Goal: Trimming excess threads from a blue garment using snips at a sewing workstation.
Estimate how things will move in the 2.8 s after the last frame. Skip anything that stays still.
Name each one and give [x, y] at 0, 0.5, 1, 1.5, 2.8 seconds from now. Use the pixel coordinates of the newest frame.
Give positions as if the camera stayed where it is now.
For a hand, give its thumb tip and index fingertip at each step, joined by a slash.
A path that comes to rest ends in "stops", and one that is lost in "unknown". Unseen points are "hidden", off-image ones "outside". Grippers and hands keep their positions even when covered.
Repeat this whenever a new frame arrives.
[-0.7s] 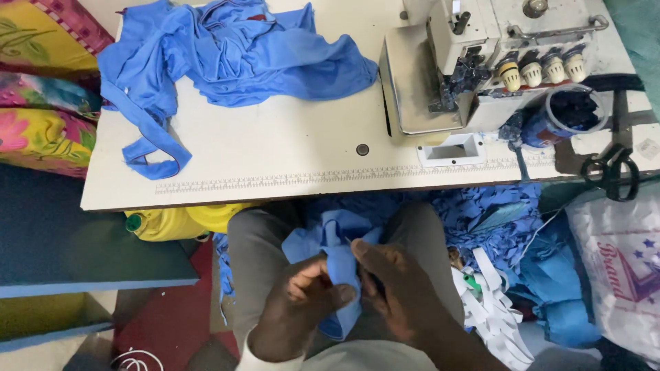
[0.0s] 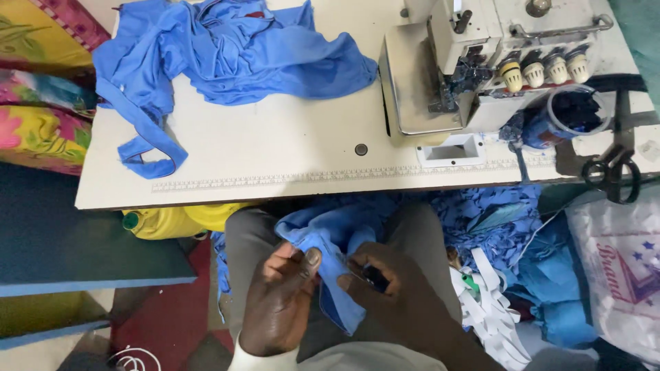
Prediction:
black-handled thread snips: [368, 276] [350, 277] [353, 284] stops
left hand: [316, 253]/[295, 265] [322, 258]/[294, 268] [324, 260]/[304, 266] [325, 259]/[304, 266] [329, 268]/[318, 261]
right hand: [340, 276]/[355, 282] [364, 265]/[336, 302] [363, 260]/[335, 300] [362, 259]/[334, 298] [352, 261]/[341, 305]

